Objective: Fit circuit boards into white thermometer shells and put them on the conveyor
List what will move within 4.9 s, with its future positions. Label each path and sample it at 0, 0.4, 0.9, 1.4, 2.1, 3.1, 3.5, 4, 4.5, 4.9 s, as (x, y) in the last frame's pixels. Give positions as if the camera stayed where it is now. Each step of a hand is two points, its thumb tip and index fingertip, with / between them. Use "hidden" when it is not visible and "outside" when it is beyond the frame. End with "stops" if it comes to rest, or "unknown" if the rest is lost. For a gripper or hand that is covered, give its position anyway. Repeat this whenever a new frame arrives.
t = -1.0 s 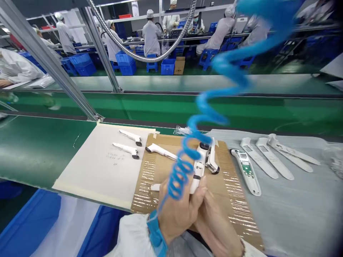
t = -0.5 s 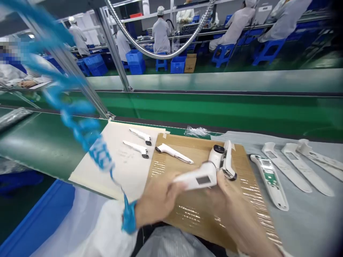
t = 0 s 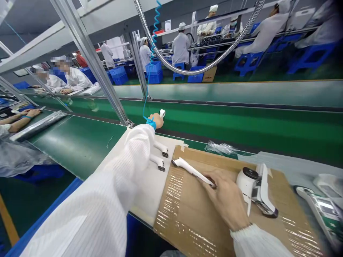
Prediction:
white thermometer: (162, 114) (154, 118) stops
white thermometer body with circuit board: (193, 171) (195, 167) (200, 187) (188, 174) (223, 189) (250, 220) (264, 241) (238, 230) (227, 235) (222, 242)
white thermometer cover shell: outside outside outside outside outside (250, 227) (264, 251) (236, 232) (221, 230) (217, 237)
left hand: (168, 118)/(165, 120) (195, 169)/(196, 170) (190, 188)/(194, 183) (188, 178)/(181, 169) (222, 200)/(214, 197) (224, 217)/(227, 203) (229, 237)/(215, 216) (237, 229)/(231, 206) (198, 202)/(208, 236) (209, 215)/(216, 233)
right hand: (205, 177)/(203, 175) (197, 189)/(189, 183) (217, 179)/(213, 183) (226, 147)/(225, 146) outside (239, 211)/(233, 193) (258, 195)/(245, 210) (237, 218)/(222, 205) (233, 211)/(216, 192) (226, 212)/(220, 193)

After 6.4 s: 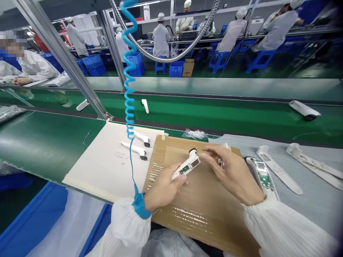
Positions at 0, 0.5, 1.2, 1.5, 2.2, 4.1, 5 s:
white thermometer body with circuit board: (186, 166) (156, 151) (175, 164) (192, 167) (195, 174) (156, 108) (129, 107)
white thermometer body with circuit board: (226, 151) (226, 151) (226, 151) (226, 151) (226, 151) (226, 151) (194, 170)
white thermometer cover shell: (279, 169) (279, 169) (279, 168) (297, 164) (206, 178) (156, 108) (129, 107)
left hand: (187, 175)/(189, 168) (162, 156)/(162, 162) (178, 169)/(175, 167) (197, 178)/(189, 171) (190, 180)/(190, 169) (164, 114)/(163, 114) (184, 173)/(189, 173)
right hand: (202, 153)/(200, 151) (189, 144)/(190, 149) (272, 162)/(279, 163) (275, 159)/(279, 155) (203, 179)/(200, 165) (239, 178)/(223, 169) (202, 162)/(199, 164)

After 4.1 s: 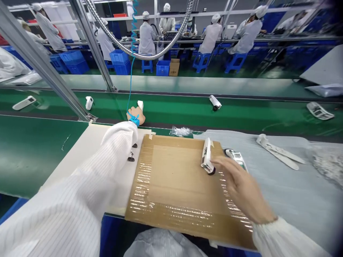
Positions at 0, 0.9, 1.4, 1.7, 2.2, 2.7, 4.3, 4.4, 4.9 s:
white thermometer body with circuit board: (140, 106) (67, 104) stops
white thermometer body with circuit board: (207, 157) (176, 167) (161, 132) (147, 126) (142, 120) (143, 121) (192, 166) (204, 168) (182, 163)
white thermometer body with circuit board: (215, 102) (215, 102) (215, 102) (215, 102) (215, 102) (170, 100) (169, 140) stops
white thermometer cover shell: (140, 106) (67, 104) stops
white thermometer cover shell: (282, 150) (282, 150) (282, 150) hidden hidden hidden hidden (252, 151) (197, 176)
left hand: (151, 113)/(150, 113) (170, 170)/(175, 170) (160, 139)/(165, 140) (152, 133)/(158, 138) (150, 131)/(157, 135) (152, 131)/(158, 135) (187, 173)/(182, 174) (199, 175)/(189, 171) (177, 165)/(180, 167)
right hand: (220, 169)/(206, 162) (187, 158)/(184, 160) (179, 129)/(179, 131) (181, 130)/(185, 129) (178, 102)/(182, 105) (177, 107)/(183, 104) unknown

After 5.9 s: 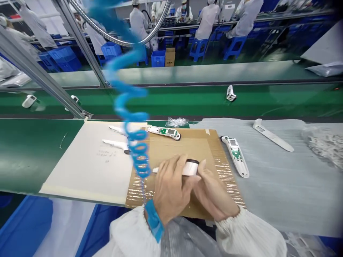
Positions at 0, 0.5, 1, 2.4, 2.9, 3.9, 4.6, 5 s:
white thermometer body with circuit board: (164, 132) (164, 132) (163, 133) (157, 131) (154, 130) (158, 157) (176, 157) (193, 172)
white thermometer body with circuit board: (230, 94) (230, 94) (230, 94) (230, 94) (186, 91) (174, 141) stops
white thermometer cover shell: (273, 136) (273, 136) (273, 136) hidden hidden (264, 131) (199, 167) (195, 177)
left hand: (194, 176)/(186, 158) (177, 169)/(180, 161) unknown
right hand: (201, 159)/(187, 160) (201, 160)/(190, 158) (176, 133)/(175, 130) (218, 105)/(216, 104) (191, 96)/(193, 95) (273, 132)/(273, 132) (207, 170)/(203, 153) (198, 174)/(193, 164)

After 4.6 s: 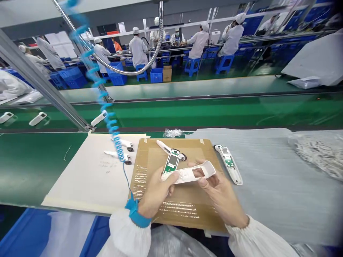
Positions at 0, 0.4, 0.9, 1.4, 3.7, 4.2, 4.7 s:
white thermometer body with circuit board: (171, 165) (186, 178) (195, 190) (180, 186) hidden hidden (155, 115)
white thermometer cover shell: (192, 173) (188, 183) (196, 194) (179, 188) hidden hidden (155, 115)
left hand: (178, 170)/(177, 174) (186, 185)/(186, 175) (192, 203)/(184, 188) (193, 192)/(188, 173) unknown
right hand: (198, 175)/(196, 160) (190, 180)/(187, 170) (210, 162)/(196, 177) (190, 181)/(180, 177) (283, 234)/(283, 233) (285, 228)/(286, 229) outside

